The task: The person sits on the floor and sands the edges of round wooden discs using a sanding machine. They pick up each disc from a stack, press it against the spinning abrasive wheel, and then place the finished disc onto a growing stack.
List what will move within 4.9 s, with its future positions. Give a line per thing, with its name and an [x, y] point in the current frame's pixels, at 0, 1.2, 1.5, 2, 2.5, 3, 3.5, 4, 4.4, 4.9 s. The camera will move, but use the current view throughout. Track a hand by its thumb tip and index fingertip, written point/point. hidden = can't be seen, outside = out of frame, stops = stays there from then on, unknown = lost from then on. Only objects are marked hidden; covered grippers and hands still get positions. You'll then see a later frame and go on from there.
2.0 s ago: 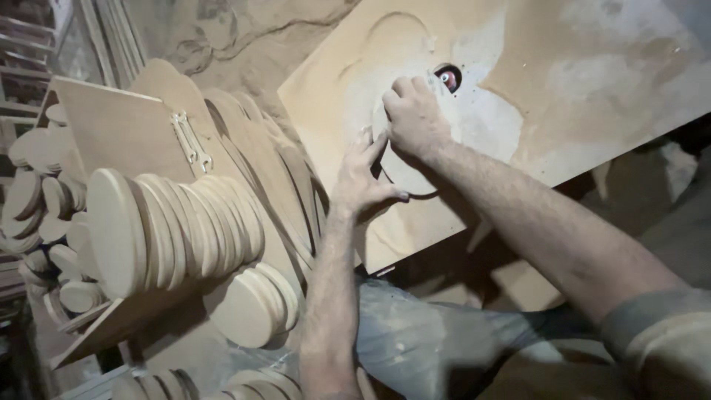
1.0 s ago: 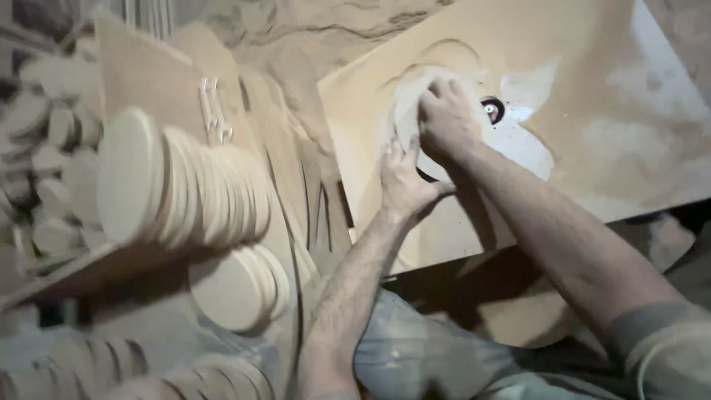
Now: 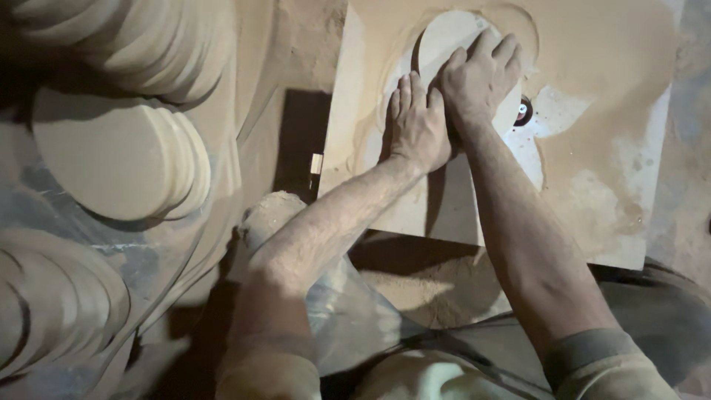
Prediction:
oval wooden disc with printed marking: [469, 76] [458, 89] [467, 91] [473, 126] [471, 145] [472, 185] [451, 170] [385, 149] [196, 272] [126, 209]
left hand: [440, 128]/[433, 89] [435, 143]/[424, 88] [445, 161]/[431, 110] [449, 184]/[441, 155] [423, 147]/[416, 140] [392, 124]/[376, 115] [399, 137]/[377, 132] [359, 200]/[309, 163] [201, 292]/[159, 243] [109, 213]/[69, 199]
right hand: [463, 50]/[487, 32] [437, 59]/[444, 36] [444, 54]/[445, 27] [427, 101]/[435, 79] [421, 220]/[426, 166] [437, 240]/[424, 210] [444, 225]/[439, 196] [483, 176]/[445, 158] [335, 273]/[318, 232] [453, 247]/[447, 226]

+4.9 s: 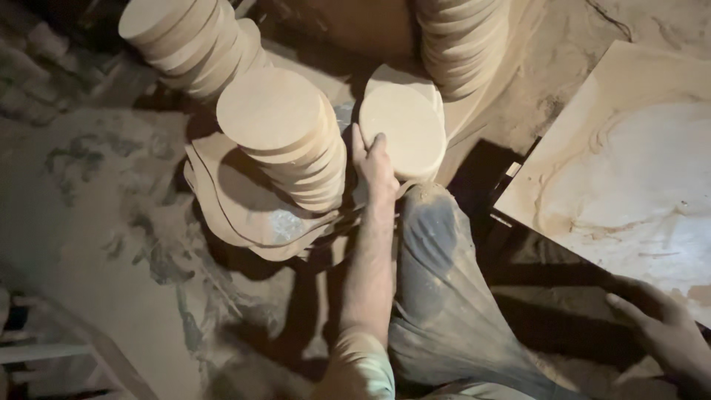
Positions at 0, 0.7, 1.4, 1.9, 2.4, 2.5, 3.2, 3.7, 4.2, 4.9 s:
oval wooden disc with printed marking: [401, 131] [406, 113] stops
plain oval wooden disc: [268, 109] [268, 109] [274, 118] [311, 125] [624, 192] [655, 203] [683, 220] [670, 240] [692, 232] outside
left hand: [380, 136]/[358, 124] [366, 105]/[361, 98] [323, 161]/[263, 134] [327, 154]/[300, 149] [582, 136]/[594, 123] [603, 147]/[611, 132] [615, 201]/[620, 183] [588, 268]/[641, 224] [590, 258]/[657, 207] [615, 246]/[682, 194]
right hand: [609, 298]/[606, 282] [563, 325]/[577, 304] [566, 326]/[580, 302] [556, 334]/[562, 303] [625, 296]/[685, 244] [638, 291]/outside [687, 280]/outside [668, 295]/[668, 257] [632, 299]/[679, 256] [645, 284]/[696, 248]

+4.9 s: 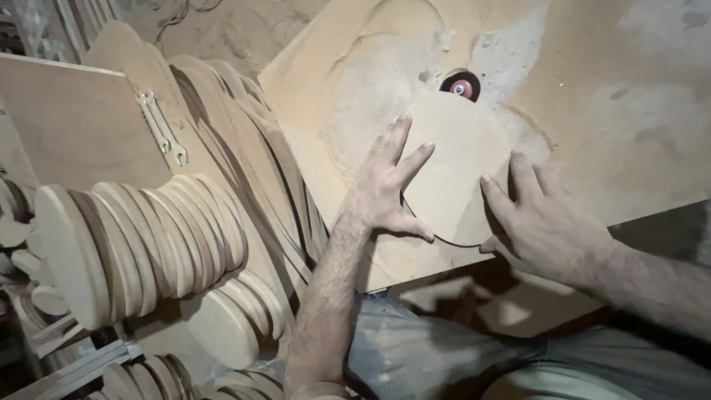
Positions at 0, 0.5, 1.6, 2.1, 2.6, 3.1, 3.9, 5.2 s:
plain oval wooden disc: [455, 169] [450, 161] [436, 143] [451, 130] [437, 140] [430, 143] [432, 135] [425, 137]
left hand: [436, 235]/[430, 143] [445, 228]/[423, 137] [457, 202]/[418, 121] [456, 193]/[420, 102] [466, 195]/[394, 124] [477, 187]/[387, 142] [456, 181]/[380, 147] [425, 204]/[390, 131]
right hand: [484, 245]/[487, 172] [496, 222]/[478, 164] [429, 151]/[426, 109] [435, 143]/[428, 107] [422, 140]/[408, 125] [416, 130]/[404, 122] [408, 119]/[395, 97] [395, 133]/[392, 108]

